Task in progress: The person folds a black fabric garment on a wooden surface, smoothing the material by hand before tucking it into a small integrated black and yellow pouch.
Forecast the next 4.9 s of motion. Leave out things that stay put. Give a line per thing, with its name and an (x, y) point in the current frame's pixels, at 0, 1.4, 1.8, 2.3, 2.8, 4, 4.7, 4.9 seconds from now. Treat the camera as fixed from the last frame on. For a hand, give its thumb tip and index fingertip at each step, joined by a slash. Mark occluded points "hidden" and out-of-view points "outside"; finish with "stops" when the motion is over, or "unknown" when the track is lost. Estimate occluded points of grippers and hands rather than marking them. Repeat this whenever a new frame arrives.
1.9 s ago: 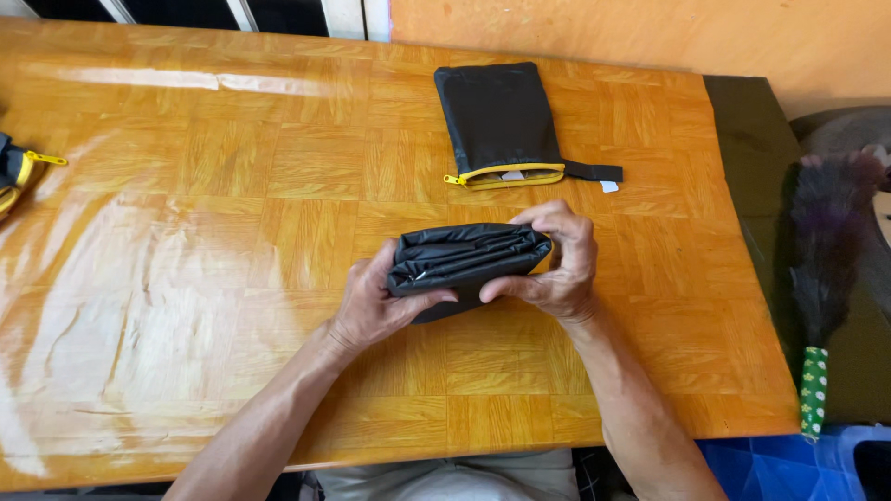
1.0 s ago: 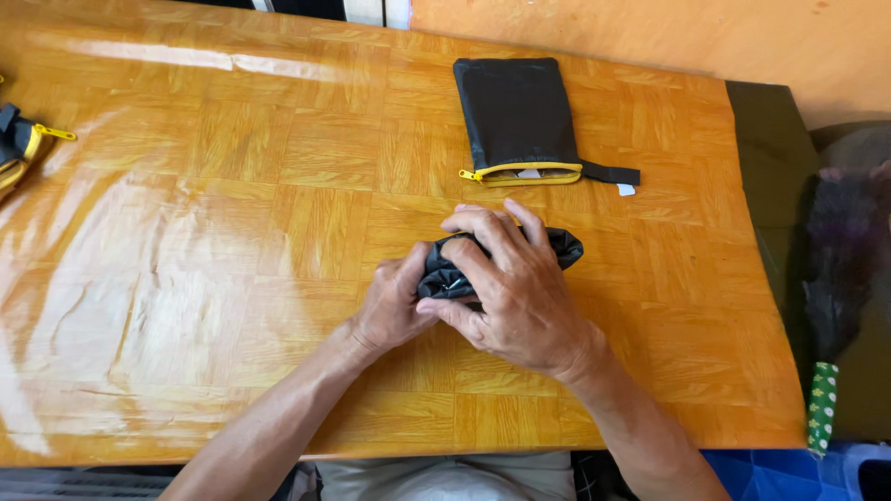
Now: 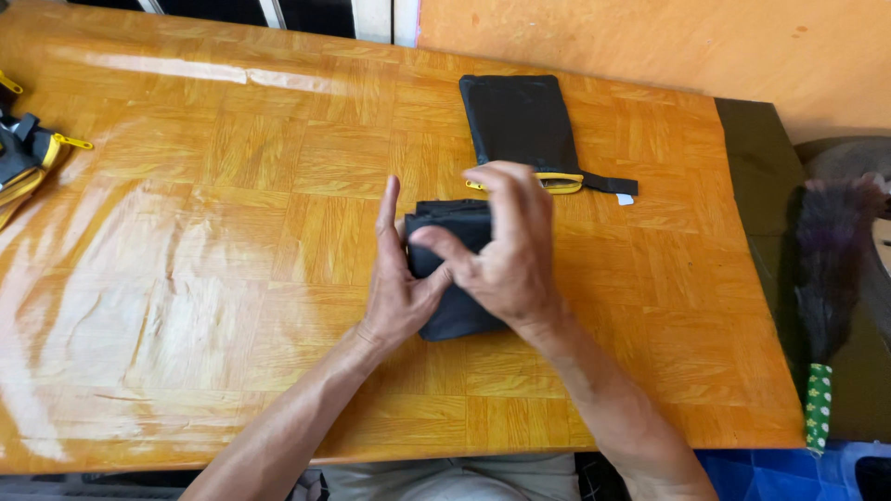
folded black garment: (457, 267) (427, 196) (410, 185) (423, 182) (431, 185) (498, 278) (465, 218) (464, 221)
left hand: (462, 259)/(385, 180) (408, 206)/(344, 182) (409, 206)/(312, 180) (444, 226)/(339, 176) (449, 242)/(357, 186) (471, 316)/(453, 246) (465, 267)/(431, 227) (499, 298)/(482, 238)
right hand: (416, 235)/(468, 178) (462, 252)/(503, 230) (407, 290)/(426, 268) (422, 271)/(433, 267) (420, 279)/(427, 259) (567, 261)/(542, 244) (441, 293)/(480, 223) (460, 243)/(473, 241)

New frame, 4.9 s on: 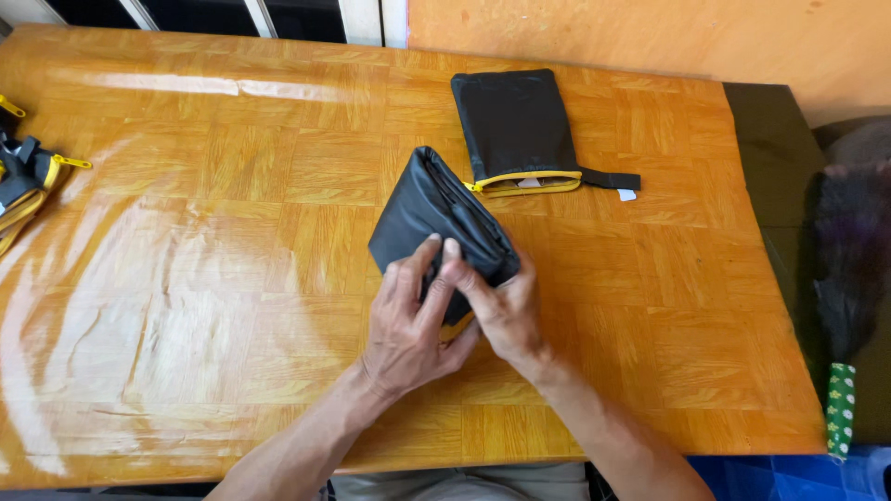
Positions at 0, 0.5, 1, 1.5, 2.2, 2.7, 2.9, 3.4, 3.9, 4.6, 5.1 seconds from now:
folded black garment: (440, 230) (429, 263) (437, 263) (427, 278) (456, 278) (444, 277) (444, 276) (441, 270) (436, 269) (437, 299) (431, 304)
left hand: (480, 307)/(456, 247) (443, 280)/(346, 180) (456, 284)/(388, 218) (423, 231)/(395, 248) (492, 345)/(457, 224) (429, 251)/(366, 207) (422, 247)/(398, 227) (411, 268)/(379, 234) (424, 293)/(366, 221) (485, 311)/(479, 232) (480, 314)/(494, 254)
right hand: (436, 252)/(451, 249) (456, 244)/(472, 223) (505, 226)/(491, 225) (465, 233)/(482, 226) (464, 210)/(492, 227) (463, 205)/(491, 222) (476, 220)/(503, 191) (488, 230)/(500, 218) (481, 247)/(501, 219) (463, 226)/(467, 243) (489, 282)/(490, 270)

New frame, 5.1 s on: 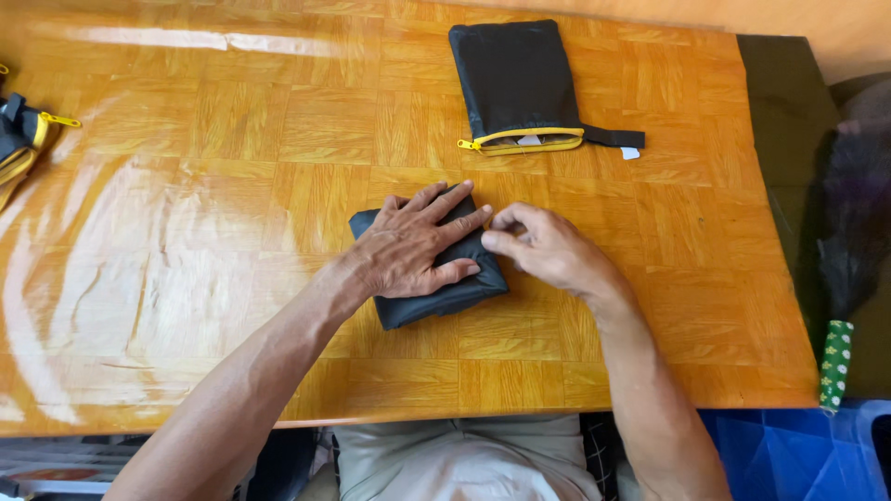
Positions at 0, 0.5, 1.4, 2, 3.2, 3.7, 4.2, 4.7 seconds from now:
folded black garment: (429, 259) (432, 260) (432, 261) (430, 259) (425, 260) (431, 260) (447, 243) (464, 259)
left hand: (478, 268)/(493, 208) (480, 266)/(495, 213) (477, 269)/(494, 218) (478, 270)/(494, 217) (472, 269)/(494, 218) (479, 281)/(462, 165) (456, 247)/(406, 189) (464, 262)/(427, 205)
right hand: (488, 238)/(489, 227) (490, 291)/(499, 262) (411, 362)/(400, 326) (390, 367)/(400, 351) (473, 279)/(470, 279) (451, 202)/(468, 212) (487, 211)/(496, 195) (492, 223)/(509, 211)

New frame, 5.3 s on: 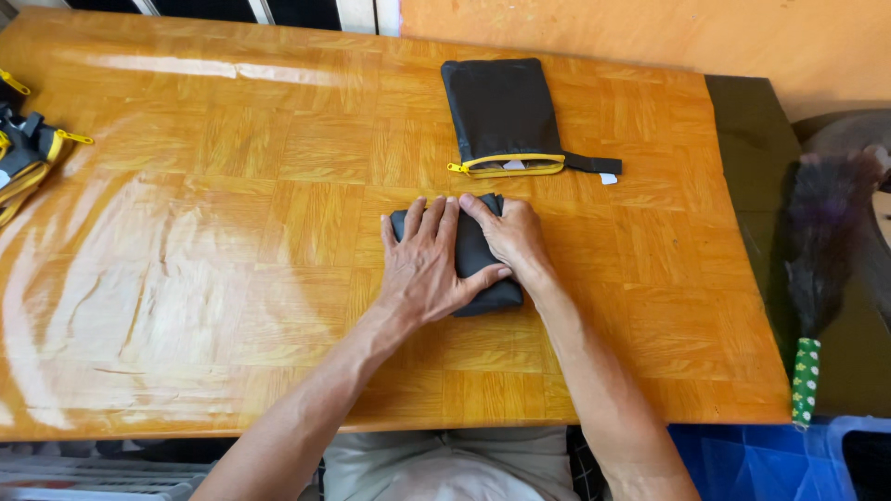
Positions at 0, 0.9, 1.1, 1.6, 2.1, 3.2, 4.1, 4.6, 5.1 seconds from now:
folded black garment: (459, 256) (468, 258) (478, 252) (505, 231) (514, 220) (510, 221) (504, 233) (506, 232) (504, 215)
black pouch with yellow zipper: (501, 116) (511, 111) (501, 114) (474, 118) (465, 116) (456, 117) (449, 141) (468, 116) (445, 91)
left hand: (505, 268)/(456, 200) (487, 175)/(468, 144) (476, 169)/(463, 167) (443, 175)/(441, 171) (437, 189)/(436, 175) (438, 201)/(438, 192) (449, 213)/(438, 210) (489, 178)/(495, 171) (478, 156)/(475, 147)
right hand: (464, 188)/(482, 221) (471, 227)/(488, 207) (483, 219)/(501, 200) (517, 201)/(535, 186) (528, 196)/(541, 169) (523, 205)/(542, 165) (515, 212)/(525, 172) (499, 205)/(526, 157) (490, 188)/(517, 115)

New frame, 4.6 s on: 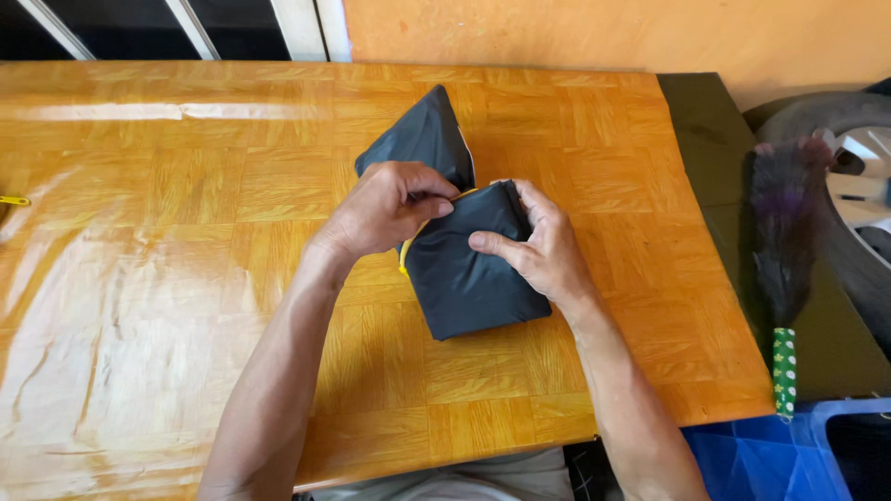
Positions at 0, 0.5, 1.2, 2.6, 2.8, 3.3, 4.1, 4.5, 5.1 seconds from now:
folded black garment: (473, 262) (470, 244) (461, 246) (444, 210) (439, 207) (440, 214) (445, 221) (446, 231) (451, 242)
black pouch with yellow zipper: (420, 150) (399, 124) (391, 128) (438, 73) (428, 75) (435, 85) (462, 107) (463, 138) (457, 156)
left hand: (450, 208)/(456, 200) (437, 186)/(434, 177) (429, 168)/(431, 166) (441, 181)/(375, 125) (439, 177)/(372, 137) (419, 171)/(375, 174) (427, 202)/(422, 176) (425, 221)/(422, 194) (454, 217)/(444, 180)
right hand: (463, 236)/(486, 184) (453, 218)/(471, 143) (447, 204)/(450, 178) (465, 170)/(492, 155) (454, 179)/(490, 152) (456, 180)/(496, 175) (470, 201)/(501, 135) (465, 218)/(487, 167) (465, 211)/(491, 162)

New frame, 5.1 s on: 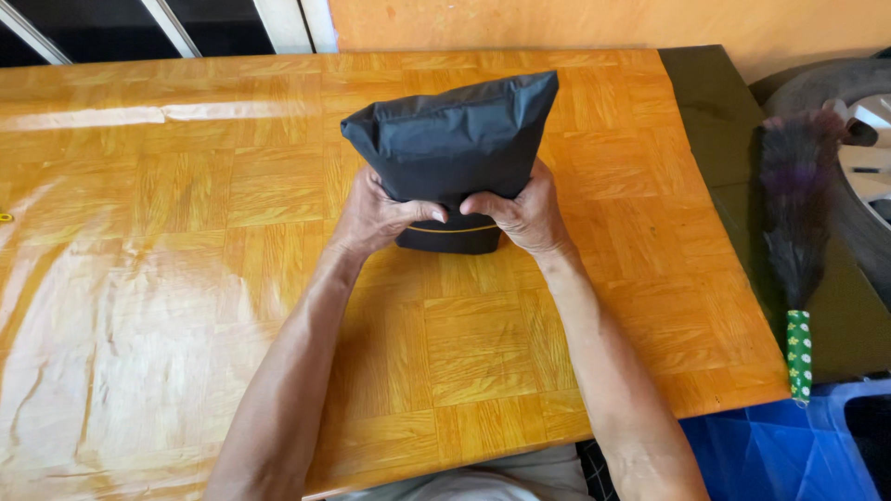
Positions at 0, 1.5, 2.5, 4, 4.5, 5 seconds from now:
folded black garment: (448, 241) (437, 251) (445, 226) (451, 204) (451, 208) (444, 201)
black pouch with yellow zipper: (451, 150) (446, 189) (447, 159) (445, 148) stops
left hand: (450, 215)/(438, 177) (441, 219)/(434, 179) (429, 174)/(373, 142) (432, 232)/(398, 188) (430, 228)/(394, 203) (444, 194)/(394, 183)
right hand: (462, 207)/(487, 155) (449, 220)/(484, 188) (482, 173)/(514, 153) (477, 230)/(499, 180) (481, 211)/(499, 194) (469, 216)/(488, 191)

